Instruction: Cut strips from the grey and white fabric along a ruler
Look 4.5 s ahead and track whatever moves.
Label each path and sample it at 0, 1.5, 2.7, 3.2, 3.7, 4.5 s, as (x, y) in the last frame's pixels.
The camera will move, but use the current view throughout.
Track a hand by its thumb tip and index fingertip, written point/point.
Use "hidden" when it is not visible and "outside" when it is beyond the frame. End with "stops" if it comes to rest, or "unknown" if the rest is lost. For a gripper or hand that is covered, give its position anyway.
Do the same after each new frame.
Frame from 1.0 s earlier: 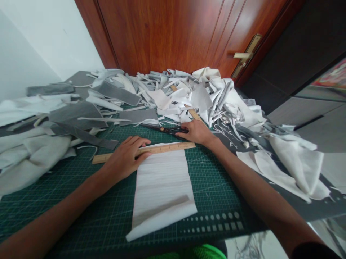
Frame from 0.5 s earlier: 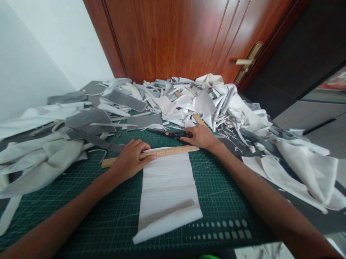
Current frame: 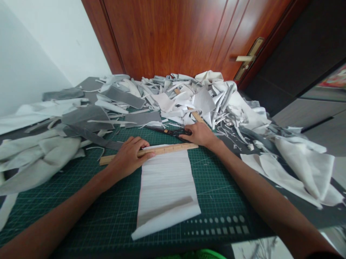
black scissors: (172, 132) (175, 137) (174, 142) stops
left hand: (154, 153)/(147, 151) (148, 147)/(145, 151) (142, 150)/(147, 145) (148, 148)/(147, 145) stops
right hand: (180, 136)/(187, 136) (186, 142)/(188, 137) (186, 143)/(189, 139) (186, 143)/(190, 139) (185, 143)/(189, 139) (185, 143)/(192, 140)

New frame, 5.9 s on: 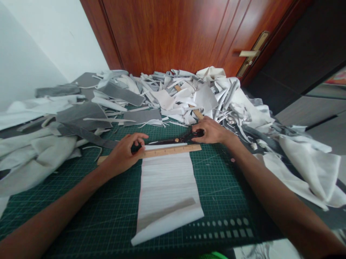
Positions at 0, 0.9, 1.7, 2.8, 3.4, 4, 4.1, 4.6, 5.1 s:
black scissors: (180, 140) (175, 137) (173, 142) (173, 143) (173, 143) (183, 134) (184, 133) (179, 136) (176, 143)
left hand: (144, 147)/(148, 139) (148, 147)/(147, 136) (150, 149)/(149, 143) (150, 148)/(149, 144) (149, 147)/(149, 146) (148, 147)/(148, 135) (147, 146)/(147, 134) (152, 151)/(148, 129) (152, 150)/(152, 138)
right hand: (191, 140)/(197, 137) (187, 140)/(190, 133) (185, 144)/(188, 137) (184, 145)/(191, 141) (185, 144)/(194, 142) (193, 136)/(201, 136) (195, 135)/(201, 134) (191, 140)/(194, 135) (189, 145)/(194, 141)

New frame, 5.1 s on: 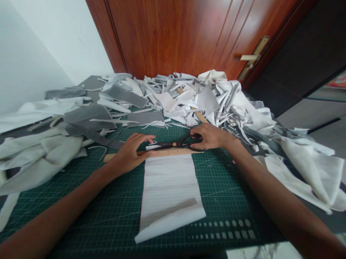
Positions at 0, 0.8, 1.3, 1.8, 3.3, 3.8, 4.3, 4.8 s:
black scissors: (178, 144) (176, 145) (177, 145) (183, 136) (193, 126) stops
pink tailor's chalk: (234, 162) (234, 162) (234, 162) (234, 162) (234, 162) (234, 162) (234, 161) (209, 146)
left hand: (155, 150)/(155, 139) (153, 148)/(153, 147) (154, 147)/(154, 145) (152, 146)/(148, 129) (153, 148)/(153, 150) (159, 159)/(166, 158) (153, 164)/(167, 159) (171, 182)/(178, 167)
right hand: (191, 146)/(196, 142) (188, 147)/(197, 143) (189, 145)/(201, 143) (194, 142)/(198, 135) (205, 128)/(205, 123) (211, 126)/(210, 130) (236, 162)/(233, 161) (209, 148)/(207, 149)

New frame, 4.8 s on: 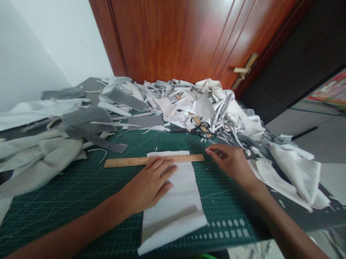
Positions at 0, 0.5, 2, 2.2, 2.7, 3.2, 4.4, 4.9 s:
pink tailor's chalk: (208, 150) (153, 154) (158, 155) (163, 154) (180, 154) (192, 153) (205, 143) (205, 143)
left hand: (171, 185)/(177, 170) (179, 197)/(178, 171) (179, 197)/(178, 170) (180, 197)/(177, 170) (180, 197)/(178, 170) (176, 195)/(177, 170) (170, 184)/(180, 169) (169, 181)/(181, 168)
right hand: (207, 152)/(205, 153) (154, 156)/(151, 158) (160, 156)/(159, 159) (165, 156)/(164, 158) (181, 154)/(179, 156) (193, 154)/(191, 156) (205, 134)/(198, 128) (200, 134)/(199, 127)

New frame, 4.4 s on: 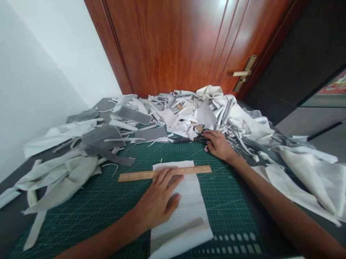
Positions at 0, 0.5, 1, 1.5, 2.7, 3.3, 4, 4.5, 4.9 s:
black scissors: (194, 141) (194, 138) (197, 139) (218, 145) (211, 163) stops
left hand: (176, 194)/(185, 179) (175, 191)/(185, 178) (167, 175)/(174, 165) (180, 160)/(181, 163) (187, 160)/(185, 163) stops
right hand: (208, 141)/(201, 135) (205, 141)/(203, 134) (210, 143)/(210, 137) (228, 152)/(224, 146) (224, 164)/(224, 161) (221, 166)/(225, 163) stops

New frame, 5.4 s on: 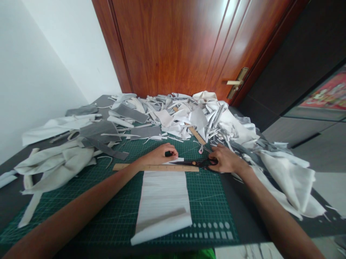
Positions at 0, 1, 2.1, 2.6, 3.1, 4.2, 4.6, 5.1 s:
black scissors: (197, 163) (189, 162) (190, 163) (190, 163) (190, 163) (182, 162) stops
right hand: (207, 166)/(214, 165) (199, 166)/(203, 161) (200, 165)/(205, 162) (200, 165)/(206, 163) (201, 165)/(208, 163) (191, 166)/(196, 161) (189, 166)/(195, 162) (188, 165)/(194, 159)

